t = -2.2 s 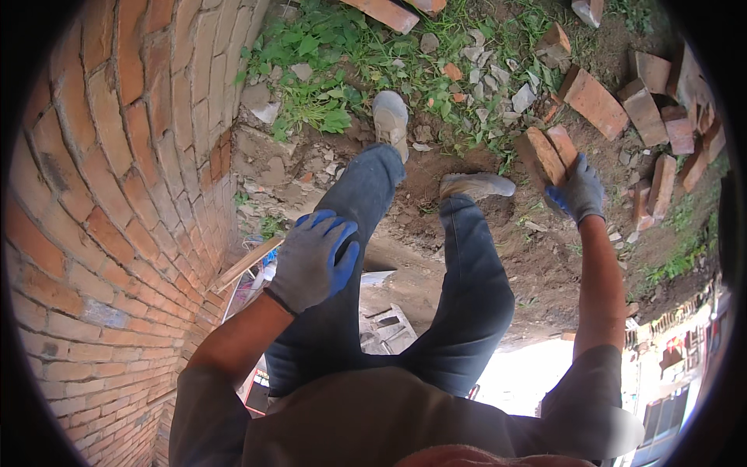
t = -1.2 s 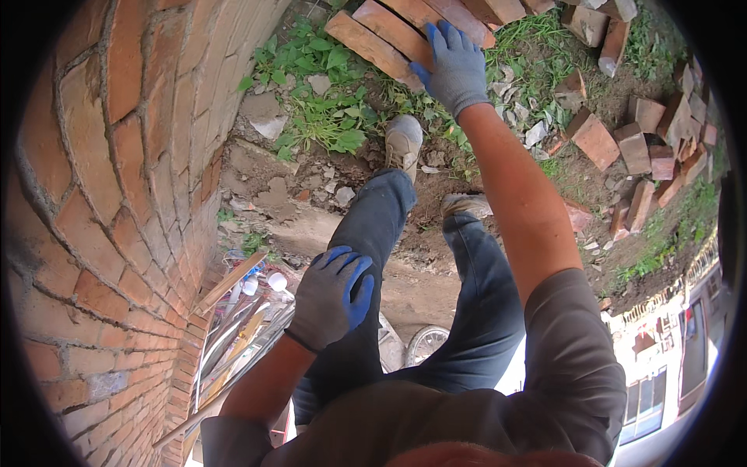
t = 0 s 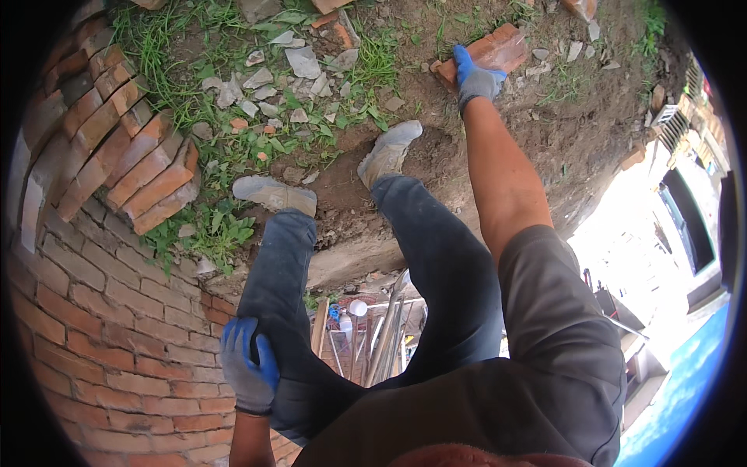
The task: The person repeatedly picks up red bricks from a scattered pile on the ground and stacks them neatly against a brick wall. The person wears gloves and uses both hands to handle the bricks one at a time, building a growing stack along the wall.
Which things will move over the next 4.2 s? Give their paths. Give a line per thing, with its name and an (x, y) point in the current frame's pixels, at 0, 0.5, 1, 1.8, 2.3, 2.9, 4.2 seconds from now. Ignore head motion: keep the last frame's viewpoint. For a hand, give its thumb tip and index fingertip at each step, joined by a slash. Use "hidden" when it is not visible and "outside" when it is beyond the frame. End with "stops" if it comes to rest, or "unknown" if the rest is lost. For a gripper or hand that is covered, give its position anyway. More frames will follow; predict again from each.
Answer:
red brick with mortar stains: (484, 56) (402, 201) (273, 242) (203, 283) (178, 316) (114, 248) (30, 213)
reddish-brown brick: (330, 5) (330, 5) (330, 5) outside (330, 70) hidden hidden
left hand: (260, 337)/(252, 323) (332, 264)/(308, 242) (281, 236)/(284, 224) (286, 231)/(294, 230) (245, 237)/(261, 231) (125, 190)/(135, 174) (214, 355)/(191, 307)
right hand: (457, 51)/(504, 78) (410, 213)/(406, 161) (365, 2)/outside outside (370, 87)/(377, 42) (93, 201)/(71, 174) (560, 270)/(564, 240)

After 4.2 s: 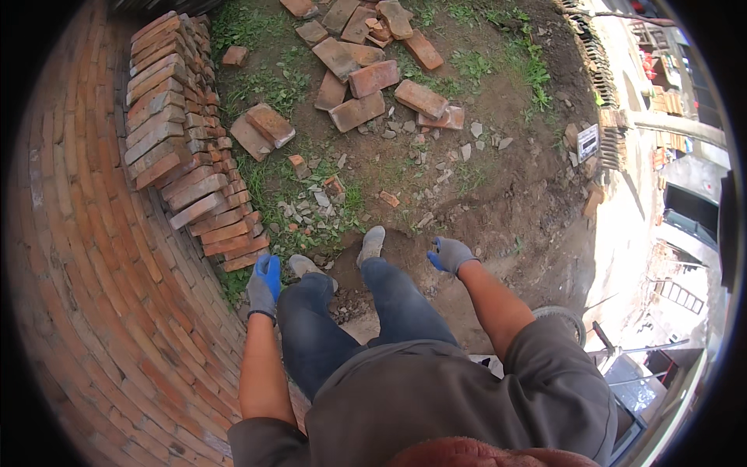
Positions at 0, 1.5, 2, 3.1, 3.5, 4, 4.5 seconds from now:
orange-red brick: (373, 78) (373, 78) hidden (385, 138) (395, 185) (332, 150) (295, 215)
pale brown brick: (420, 99) (420, 99) (416, 105) (429, 137) (422, 179) (371, 136) (322, 184)
left hand: (275, 259)/(268, 257) (377, 99)/(360, 86) (372, 82)/(362, 67) (393, 138)/(384, 151) (411, 187)/(403, 208) (355, 158)/(353, 181) (318, 207)/(329, 226)
right hand: (430, 254)/(437, 245) (451, 119)/(460, 98) (423, 113)/(429, 92) (429, 136)/(424, 145) (421, 184)/(427, 185) (378, 147)/(383, 149) (327, 196)/(336, 182)

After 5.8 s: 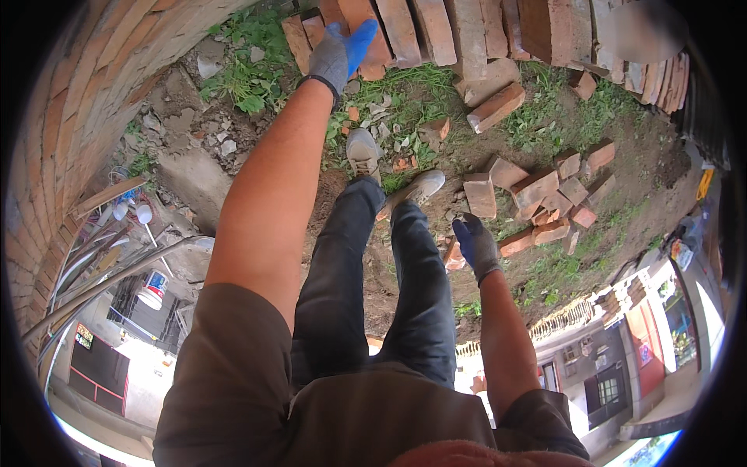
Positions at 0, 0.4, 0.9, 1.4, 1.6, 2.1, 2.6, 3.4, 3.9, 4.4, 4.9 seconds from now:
orange-red brick: (364, 29) (359, 34) (383, 46) (367, 31) (374, 25) (392, 59) stops
tan-faced brick: (480, 195) (480, 195) (480, 195) (480, 195) (480, 195) (480, 195) (476, 188) (438, 177) (397, 153) (394, 145) (351, 147)
orange-brown brick: (496, 107) (496, 107) (496, 107) (496, 107) (496, 107) (496, 107) (496, 107) (496, 107) (500, 102) (510, 121) (457, 166)
left hand: (379, 23)/(357, 29) (347, 0)/(348, 1) (378, 13)/(356, 9) (368, 5)/(349, 12) (376, 22)/(354, 24) (416, 164)/(399, 148) (412, 225)/(401, 212) (429, 188)/(416, 176) (395, 163)/(374, 169) (392, 158)/(373, 164) (358, 151)/(346, 166)
right hand: (456, 221)/(466, 212) (466, 232)/(470, 224) (460, 231)/(464, 221) (473, 236)/(476, 230) (468, 253)/(470, 250) (446, 267)/(448, 265) (478, 197)/(490, 187) (443, 190)/(432, 175) (481, 91)/(511, 105) (500, 120)/(512, 129) (454, 172)/(458, 171)

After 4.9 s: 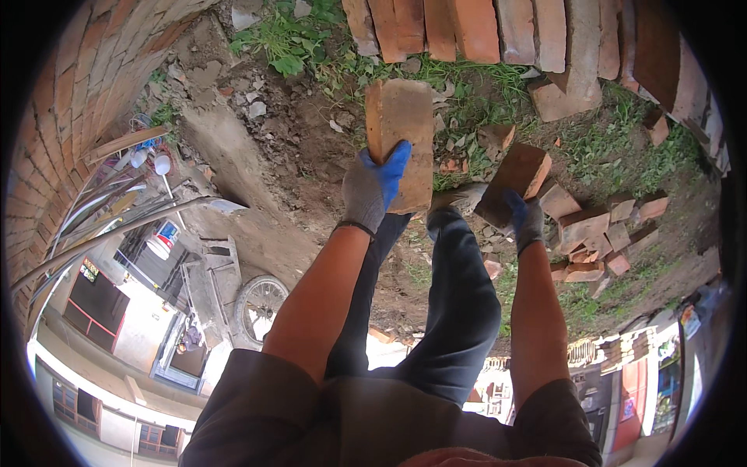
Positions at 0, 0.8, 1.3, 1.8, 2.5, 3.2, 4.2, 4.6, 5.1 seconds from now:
tan-faced brick: (400, 140) (374, 15) (365, 22) stops
orange-brown brick: (514, 184) (505, 194) (433, 159) (446, 43) (443, 20) stops
dusty red brick: (560, 100) (560, 100) (560, 100) (560, 100) (569, 87) (467, 196) (393, 16) outside outside
left hand: (408, 146)/(387, 160) (383, 37)/(354, 34) (428, 149)/(421, 147) outside/(432, 8) (459, 184)/(448, 158) (473, 214)/(435, 201) (404, 71)/(369, 60) (450, 310)/(440, 281) (300, 342)/(302, 309)
right hand: (509, 191)/(512, 189) (493, 206)/(512, 212) (442, 196)/(452, 186) (524, 204)/(524, 204) (531, 82)/(577, 101) (450, 244)/(492, 200) (500, 276)/(515, 255) (513, 347)/(526, 326) (527, 388)/(534, 371)

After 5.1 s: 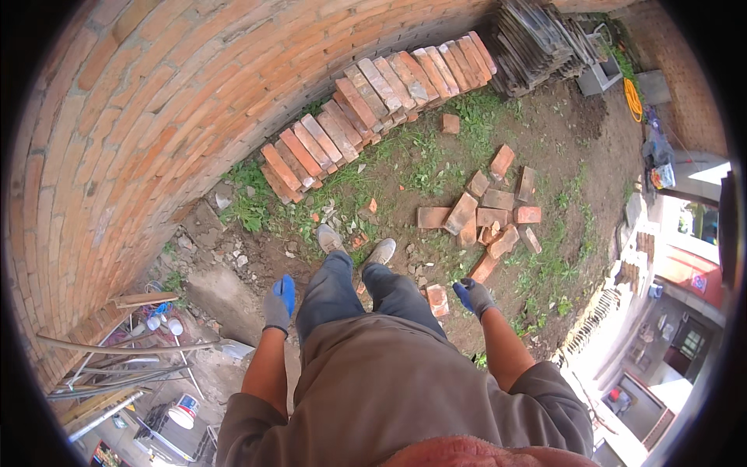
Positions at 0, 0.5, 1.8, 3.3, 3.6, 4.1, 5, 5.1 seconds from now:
left hand: (287, 277)/(289, 283) (282, 278)/(270, 280) (252, 249)/(244, 252) (377, 296)/(360, 290) (395, 308)/(377, 305) (423, 282)/(406, 278) (419, 272)/(402, 261) (437, 277)/(420, 265)
right hand: (454, 284)/(461, 281) (463, 314)/(464, 317) (424, 326)/(424, 328) (415, 396)/(408, 395) (423, 399)/(415, 397) (418, 403)/(409, 402) (439, 396)/(431, 395) (436, 397)/(428, 396)

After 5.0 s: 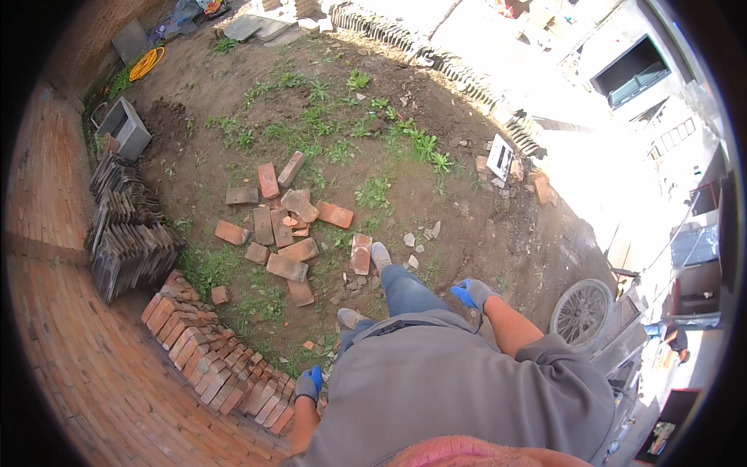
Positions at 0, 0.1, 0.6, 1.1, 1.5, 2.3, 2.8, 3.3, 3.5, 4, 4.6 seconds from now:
red brick with white patches: (361, 255) (361, 255) (361, 255) (361, 255) (361, 255) (365, 255) (377, 257) (369, 271) (365, 268) (341, 283) (297, 325)
left hand: (317, 364)/(317, 372) (316, 350)/(314, 358) (329, 313)/(328, 323) (335, 334)/(339, 343) (337, 345)/(341, 350) (354, 338)/(347, 340) (347, 335)/(340, 336) (352, 330)/(347, 332) (357, 329)/(352, 332) (322, 292)/(332, 278) (286, 344)/(291, 327)
right hand: (453, 291)/(457, 291) (456, 289)/(461, 289) (443, 232)/(446, 236) (413, 218)/(418, 219) (395, 246)/(402, 247) (354, 237)/(362, 230) (358, 242)/(367, 235) (356, 269)/(365, 259) (357, 260)/(371, 257) (339, 265)/(351, 273) (322, 352)/(329, 316)

